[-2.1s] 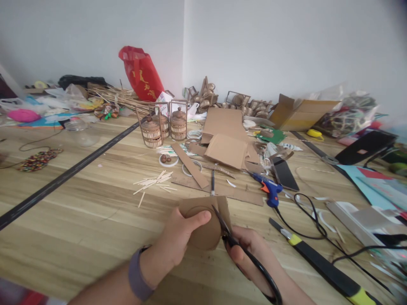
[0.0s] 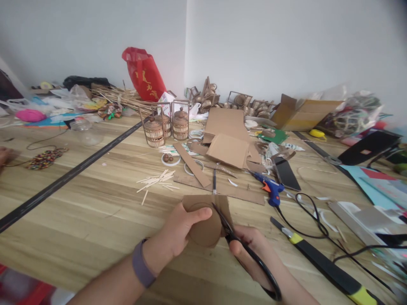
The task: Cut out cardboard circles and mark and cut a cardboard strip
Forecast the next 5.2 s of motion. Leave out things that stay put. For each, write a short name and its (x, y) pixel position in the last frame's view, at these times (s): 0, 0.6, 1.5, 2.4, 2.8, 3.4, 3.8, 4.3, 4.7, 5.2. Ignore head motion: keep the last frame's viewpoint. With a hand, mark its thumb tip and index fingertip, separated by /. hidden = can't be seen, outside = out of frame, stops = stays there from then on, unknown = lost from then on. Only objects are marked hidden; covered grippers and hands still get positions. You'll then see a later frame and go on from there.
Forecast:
black scissors: (231, 236) (250, 224) (235, 235) (234, 237) stops
cardboard piece with traced circle: (205, 221) (188, 196) (206, 219) (208, 226) stops
left hand: (216, 211)/(214, 204) (194, 184)/(190, 183) (214, 209)/(210, 203) (218, 216)/(214, 210) stops
right hand: (229, 243)/(221, 251) (264, 233)/(220, 222) (241, 239)/(221, 244) (243, 239)/(233, 257) (240, 240)/(234, 259) (241, 238)/(240, 261) (238, 237)/(239, 262) (240, 239)/(240, 262) (238, 240)/(241, 262) (237, 240)/(241, 262)

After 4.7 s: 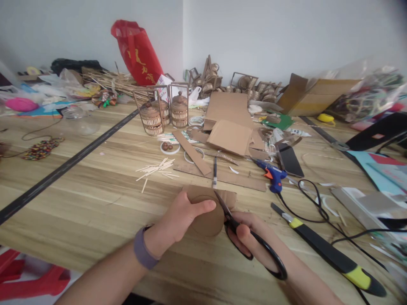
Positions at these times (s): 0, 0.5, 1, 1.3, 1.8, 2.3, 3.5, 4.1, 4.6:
right hand: (239, 227)/(240, 246) (238, 227)/(241, 246) (235, 227)/(239, 245) (233, 227)/(237, 245) (232, 228)/(230, 246) (230, 227)/(224, 241) (235, 228)/(223, 242) (234, 227)/(216, 238) (233, 228)/(219, 243)

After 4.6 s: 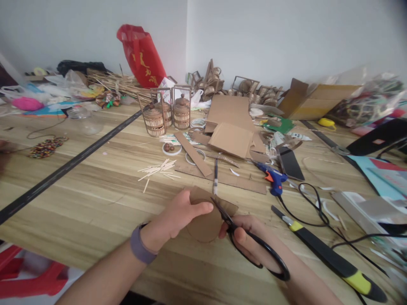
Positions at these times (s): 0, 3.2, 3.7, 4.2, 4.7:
black scissors: (232, 226) (242, 214) (233, 221) stops
cardboard piece with traced circle: (207, 218) (216, 195) (207, 210) (206, 213) (208, 216)
left hand: (214, 206)/(213, 203) (181, 158)/(169, 134) (220, 201)/(214, 197) (216, 204)/(211, 197) (216, 206)/(213, 199)
right hand: (233, 228)/(219, 244) (248, 206)/(225, 219) (233, 225)/(228, 241) (232, 227)/(230, 243) (235, 224)/(217, 237)

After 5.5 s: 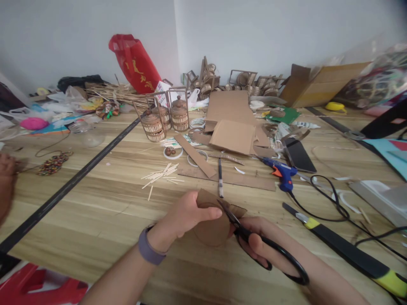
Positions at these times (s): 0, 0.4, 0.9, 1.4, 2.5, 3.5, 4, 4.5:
black scissors: (242, 230) (240, 229) (240, 230) (240, 230) (238, 229) (239, 220) stops
cardboard piece with traced circle: (214, 221) (214, 220) (215, 220) (215, 220) (212, 221) (214, 205) stops
left hand: (223, 213)/(221, 205) (224, 210)/(221, 203) (224, 210)/(222, 203) (223, 211)/(221, 204) (222, 213)/(221, 206) (223, 200)/(218, 190) (225, 201)/(221, 191) (224, 201)/(220, 193)
right hand: (249, 236)/(225, 242) (251, 238)/(240, 252) (245, 237)/(243, 251) (244, 235)/(236, 250) (236, 235)/(233, 250) (245, 227)/(246, 245) (242, 224)/(233, 239) (244, 223)/(226, 235)

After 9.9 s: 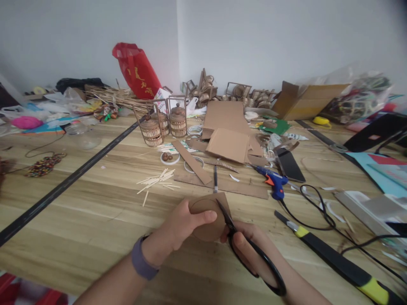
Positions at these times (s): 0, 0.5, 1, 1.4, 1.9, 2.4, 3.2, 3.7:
left hand: (219, 214)/(215, 207) (218, 212)/(218, 205) (217, 203)/(211, 199) (221, 208)/(212, 202) (221, 210)/(212, 204) (219, 210)/(211, 205) (214, 206)/(207, 202) (214, 204)/(208, 203)
right hand: (231, 230)/(227, 249) (231, 231)/(227, 248) (227, 238)/(226, 247) (239, 242)/(235, 250) (239, 244)/(238, 252) (236, 241)/(235, 254) (233, 237)/(229, 251) (238, 241)/(223, 250)

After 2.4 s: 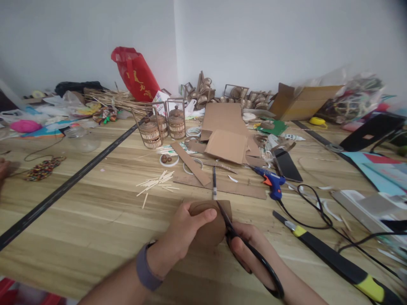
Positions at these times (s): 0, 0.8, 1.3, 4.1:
right hand: (234, 241)/(234, 254) (231, 237)/(228, 252) (236, 241)/(222, 251) (231, 240)/(231, 258)

